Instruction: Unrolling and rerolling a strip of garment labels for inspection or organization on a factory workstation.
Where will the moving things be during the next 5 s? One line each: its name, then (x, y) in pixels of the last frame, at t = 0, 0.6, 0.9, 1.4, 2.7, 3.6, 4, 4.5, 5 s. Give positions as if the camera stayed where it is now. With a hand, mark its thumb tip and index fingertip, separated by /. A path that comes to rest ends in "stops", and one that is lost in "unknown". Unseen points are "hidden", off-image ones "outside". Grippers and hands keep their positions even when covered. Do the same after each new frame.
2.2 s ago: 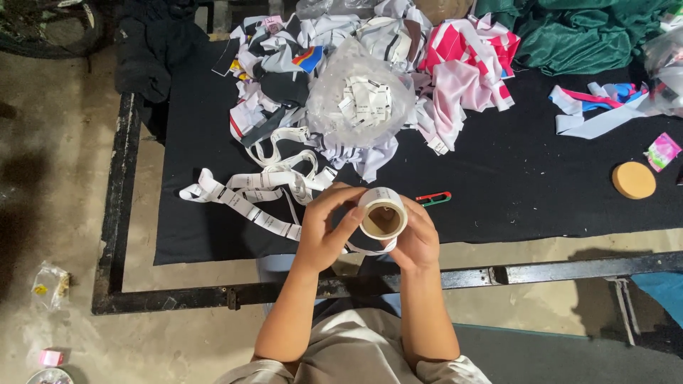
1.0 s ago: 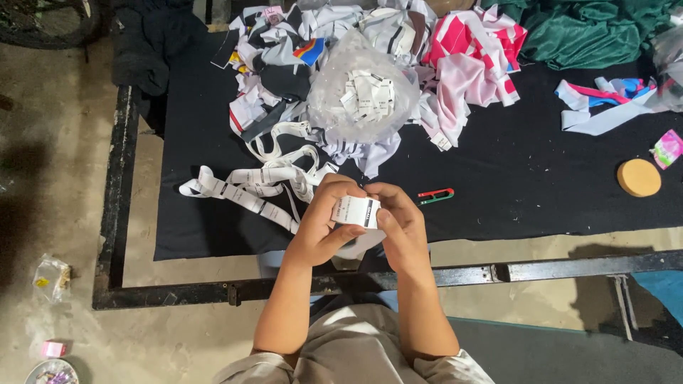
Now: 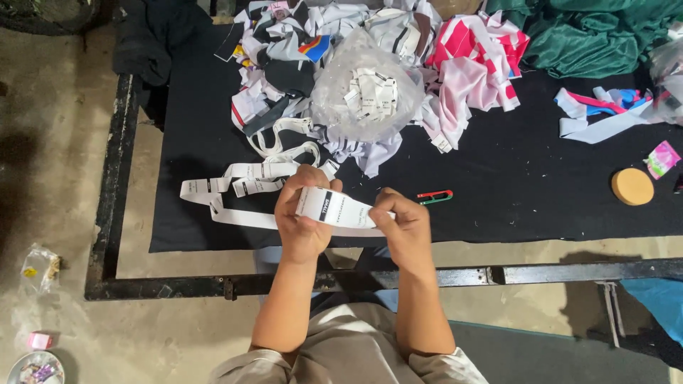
roll of white garment labels with trailing strip: (323, 206) (320, 194) (329, 190) (347, 174) (336, 179) (336, 184) (344, 183) (335, 183) (333, 192)
left hand: (313, 225)/(313, 185) (286, 195)/(306, 161) (294, 184)/(318, 164) (356, 187)/(337, 149) (338, 190)/(329, 152) (324, 176)/(339, 160) (323, 164)/(343, 154) (351, 182)/(340, 162) (331, 181)/(344, 170)
right hand: (371, 208)/(371, 224) (339, 201)/(341, 208) (346, 198)/(339, 186) (354, 190)/(357, 175) (362, 197)/(359, 190) (345, 198)/(355, 169) (349, 199)/(356, 177) (348, 196)/(357, 188) (345, 200)/(360, 192)

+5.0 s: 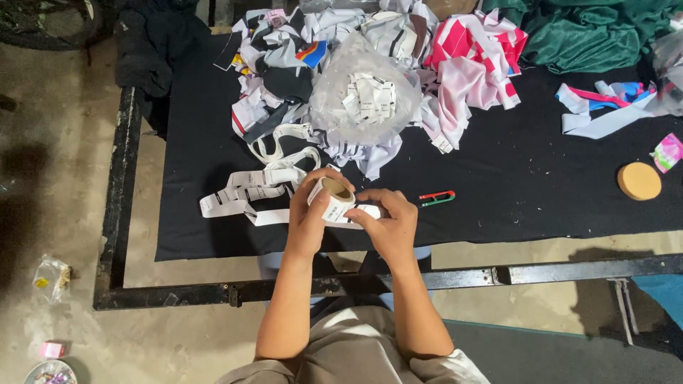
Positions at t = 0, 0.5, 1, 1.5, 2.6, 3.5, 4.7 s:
roll of white garment labels with trailing strip: (331, 198) (331, 196) (336, 202) (337, 199) (344, 205) (338, 188) (337, 189)
left hand: (328, 188)/(342, 177) (330, 184)/(337, 173) (321, 188)/(343, 181) (315, 188)/(348, 180) (311, 199)/(350, 184) (320, 196)/(346, 175) (368, 204)/(339, 175)
right hand: (343, 206)/(358, 198) (364, 206)/(376, 221) (351, 207)/(362, 218) (353, 205)/(355, 216) (360, 214)/(358, 191) (362, 192)/(358, 208) (358, 192)/(356, 209)

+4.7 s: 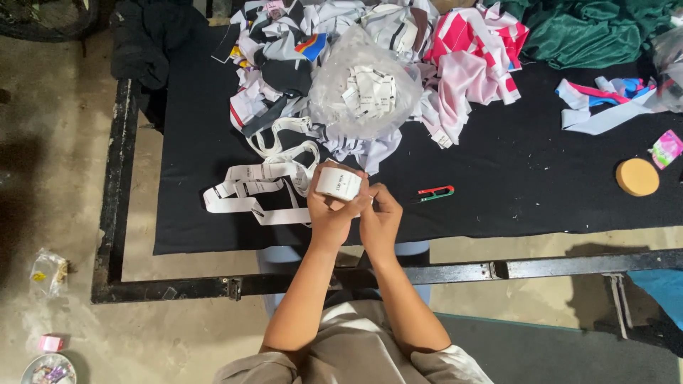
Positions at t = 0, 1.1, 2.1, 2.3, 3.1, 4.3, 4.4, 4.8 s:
roll of white garment labels with trailing strip: (338, 183) (439, 145) outside (674, 98) (386, 198) (379, 197) (382, 190) (376, 197)
left hand: (369, 198)/(340, 169) (371, 203)/(365, 178) (183, 119)/(180, 133) (216, 148)/(190, 120) (389, 233)/(378, 160) (366, 200)/(361, 190) (372, 199)/(369, 192) (373, 210)/(371, 205)
right hand: (359, 186)/(357, 203) (443, 132)/(455, 126) outside (682, 122)/(672, 135) (377, 205)/(397, 195) (418, 198)/(413, 205) (392, 219)/(394, 199) (378, 209)/(378, 204)

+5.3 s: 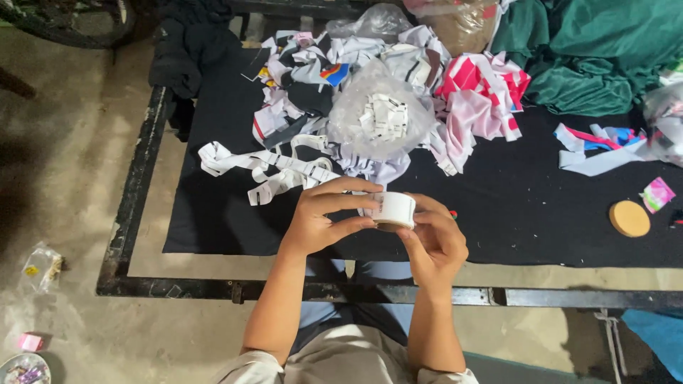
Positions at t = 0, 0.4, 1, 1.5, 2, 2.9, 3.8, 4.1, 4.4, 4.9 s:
roll of white garment labels with trailing strip: (392, 210) (399, 205) (385, 199) (378, 217) (383, 209) (383, 201) (411, 202) (412, 200) (418, 200) (421, 190)
left hand: (376, 221)/(380, 206) (375, 212)/(379, 191) (375, 208)/(376, 188) (379, 223)/(382, 212) (383, 218)/(376, 204) (385, 210)/(381, 192) (389, 216)/(395, 190) (389, 220)/(390, 191) (401, 227)/(402, 197) (415, 207)/(410, 178)
right hand: (400, 226)/(413, 219) (408, 220)/(423, 216) (397, 213)/(410, 209) (386, 227)/(392, 213) (399, 216)/(394, 199) (392, 216)/(397, 193) (411, 216)/(430, 198) (417, 215)/(429, 196) (423, 217)/(436, 197) (420, 208)/(430, 188)

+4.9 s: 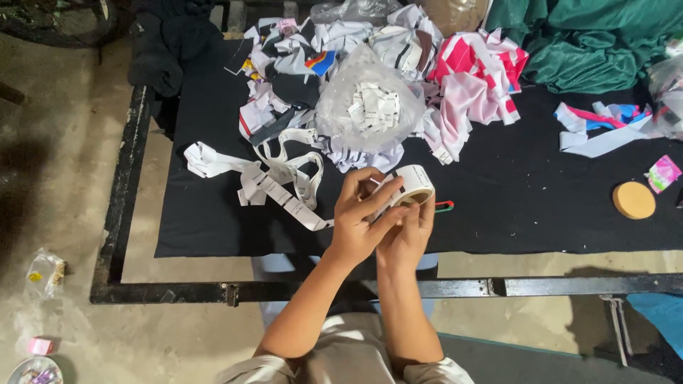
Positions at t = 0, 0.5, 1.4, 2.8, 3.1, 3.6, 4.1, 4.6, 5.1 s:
roll of white garment labels with trailing strip: (412, 186) (380, 204) (378, 199) (391, 199) (413, 202) (414, 207) (396, 203) (390, 210) (392, 211)
left hand: (405, 205)/(398, 176) (375, 221)/(388, 207) (375, 216)/(386, 195) (383, 212)/(382, 194) (378, 211)/(378, 206) (402, 226)/(408, 205) (392, 215)/(395, 202) (393, 224)/(387, 212) (397, 226)/(396, 200)
right hand: (412, 203)/(423, 181) (386, 217)/(387, 194) (381, 209)/(397, 188) (399, 211)/(408, 192) (417, 218)/(435, 203) (417, 224)/(437, 209) (412, 228)/(418, 197) (394, 227)/(394, 210) (399, 230)/(397, 211)

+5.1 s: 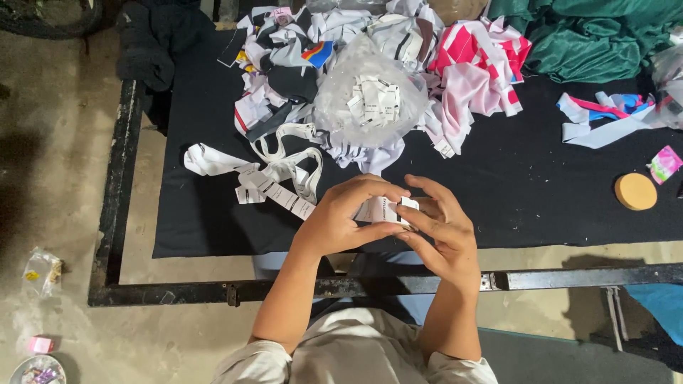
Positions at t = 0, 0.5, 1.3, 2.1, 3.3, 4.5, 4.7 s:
roll of white garment labels with trailing strip: (395, 211) (389, 217) (391, 199) (400, 177) (420, 161) (645, 147) (588, 136)
left hand: (400, 226)/(398, 200) (399, 230)/(394, 204) (394, 195)/(396, 174) (401, 194)/(410, 166) (375, 210)/(372, 190) (143, 117)/(161, 129) (127, 137)/(170, 120)
right hand: (401, 230)/(400, 212) (392, 234)/(395, 212) (396, 206)/(407, 179) (405, 190)/(393, 194) (430, 186)/(432, 190) (645, 161)/(628, 148) (594, 151)/(591, 142)

